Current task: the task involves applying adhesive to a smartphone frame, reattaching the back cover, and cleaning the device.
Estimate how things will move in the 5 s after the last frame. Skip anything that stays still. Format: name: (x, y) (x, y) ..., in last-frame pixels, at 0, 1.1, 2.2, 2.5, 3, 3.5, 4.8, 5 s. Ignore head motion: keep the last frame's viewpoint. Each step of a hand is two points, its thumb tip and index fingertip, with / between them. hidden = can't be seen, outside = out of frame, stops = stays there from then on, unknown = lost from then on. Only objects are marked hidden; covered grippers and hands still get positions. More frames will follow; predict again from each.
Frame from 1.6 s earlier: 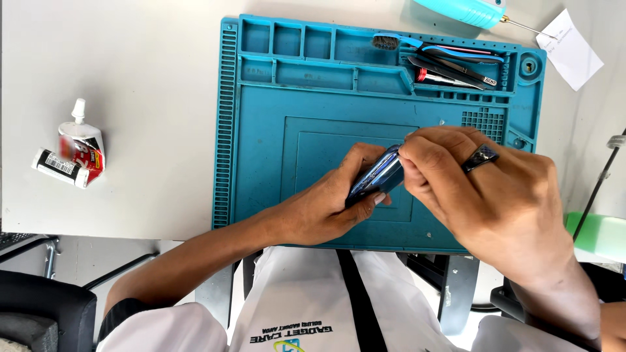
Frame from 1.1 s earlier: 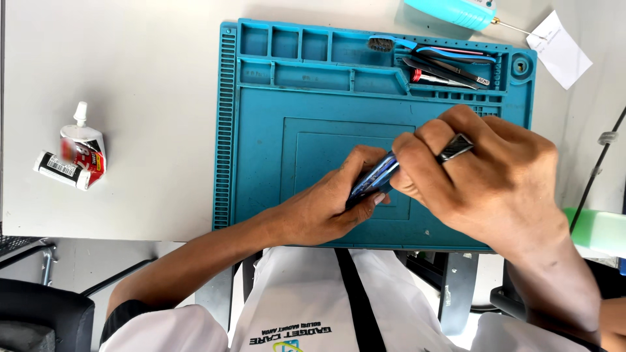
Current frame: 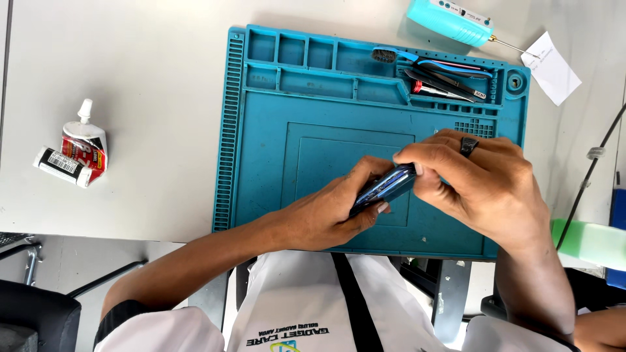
dark blue smartphone: (383, 189) (393, 201) (400, 222) (411, 229) (405, 237) (407, 240) (385, 195) (344, 172)
left hand: (381, 211)/(395, 179) (380, 210)/(394, 181) (385, 235)/(403, 202) (387, 240)/(408, 212) (389, 250)/(412, 221) (390, 251)/(408, 226) (373, 201)/(391, 171) (336, 139)/(374, 148)
right hand: (429, 153)/(407, 154) (420, 197)/(423, 183) (433, 224)/(428, 205) (439, 233)/(445, 228) (445, 223)/(455, 238) (461, 232)/(456, 242) (561, 326)/(577, 327) (530, 315)/(541, 321)

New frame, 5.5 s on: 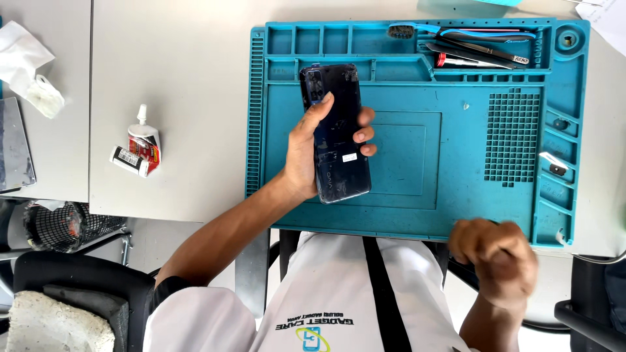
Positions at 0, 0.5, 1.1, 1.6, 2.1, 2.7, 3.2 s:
left hand: (332, 96)/(349, 104) (335, 106)/(363, 107) (337, 113)/(358, 111) (336, 112)/(357, 111) (335, 114)/(357, 112) (333, 116)/(355, 113) (332, 113)/(362, 113)
right hand: (488, 245)/(494, 261) (390, 213)/(393, 216) (359, 194)/(379, 207) (361, 192)/(375, 210) (362, 197)/(379, 220) (368, 200)/(381, 225) (366, 203)/(372, 208)

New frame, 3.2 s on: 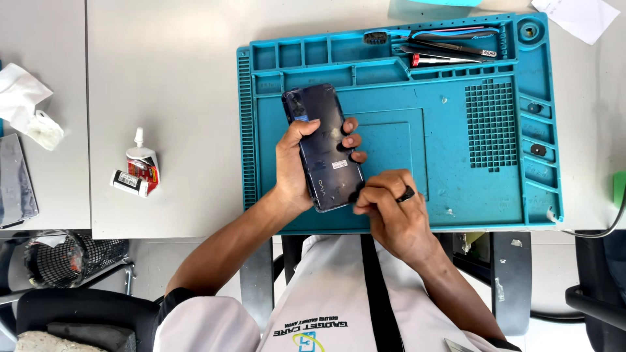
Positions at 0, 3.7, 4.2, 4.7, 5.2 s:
dark blue smartphone: (324, 148) (396, 210) (390, 192) (399, 189) (395, 178)
left hand: (314, 119)/(342, 116) (380, 200)/(414, 164) (367, 175)/(421, 151) (377, 159)/(434, 159) (379, 149)/(396, 132)

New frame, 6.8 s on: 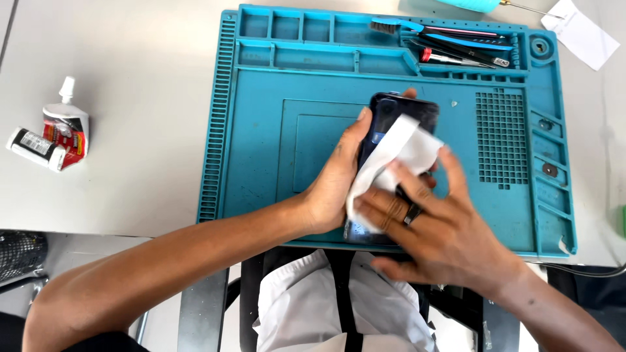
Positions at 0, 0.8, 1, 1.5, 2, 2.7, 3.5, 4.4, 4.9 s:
dark blue smartphone: (389, 166) (389, 163) (389, 169) (388, 176) (392, 176) (407, 181) (400, 179) stops
white cleaning tissue: (394, 164) (389, 168) (393, 161) (441, 118) (465, 117) (467, 157) (453, 140) (448, 130) (445, 131)
left hand: (369, 110)/(419, 116) (363, 104)/(418, 124) (364, 107)/(418, 142) (384, 120)/(427, 141) (420, 162)/(426, 148) (429, 172)/(442, 149) (427, 168)/(436, 152) (440, 174)/(434, 160) (439, 172)/(432, 159)
right hand: (373, 253)/(367, 196) (364, 257)/(356, 196) (362, 254)/(362, 189) (389, 232)/(392, 151) (410, 207)/(436, 130) (469, 159)/(486, 152) (440, 117)/(451, 122) (441, 101)/(441, 116) (440, 102)/(439, 115)

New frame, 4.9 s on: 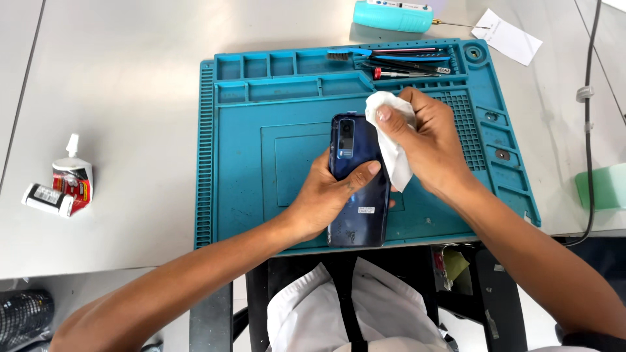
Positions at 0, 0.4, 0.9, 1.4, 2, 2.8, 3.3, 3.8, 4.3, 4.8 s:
dark blue smartphone: (359, 180) (358, 180) (358, 178) (356, 179) (363, 188) (353, 191) (354, 184) (359, 190) (353, 167) (301, 152)
white cleaning tissue: (390, 135) (398, 137) (375, 139) (377, 136) (359, 130) (358, 132) (355, 154) (378, 118) (404, 157) (353, 180)
left hand: (387, 169)/(382, 159) (392, 164)/(388, 157) (388, 167)/(381, 158) (375, 168)/(371, 152) (375, 205)/(375, 143) (332, 144)/(380, 141) (334, 141)/(385, 152) (344, 145)/(395, 163) (321, 121)/(362, 116) (259, 108)/(281, 77)
right hand: (380, 112)/(384, 123) (373, 131)/(386, 122) (352, 130)/(359, 99) (352, 128)/(358, 100) (333, 133)/(345, 118) (332, 133)/(348, 117) (330, 154)/(328, 122) (355, 101)/(354, 111) (385, 149)/(373, 148) (329, 252)/(329, 202)

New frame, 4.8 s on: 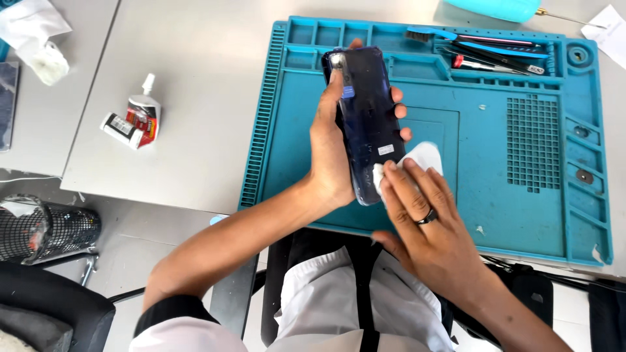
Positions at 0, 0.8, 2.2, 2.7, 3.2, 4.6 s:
dark blue smartphone: (366, 124) (332, 160) (354, 174) (348, 163) (365, 163) (565, 249)
white cleaning tissue: (413, 164) (419, 187) (397, 252) (398, 225) (415, 217) outside
left hand: (335, 70)/(364, 40) (270, 145)/(271, 93) (282, 207)/(310, 109) (338, 156)/(302, 86) (357, 153)/(323, 90) (580, 235)/(569, 155)
right hand: (370, 231)/(383, 182) (382, 267)/(370, 220) (386, 224)/(394, 231) (403, 227)/(387, 229) (435, 218)/(407, 220) outside

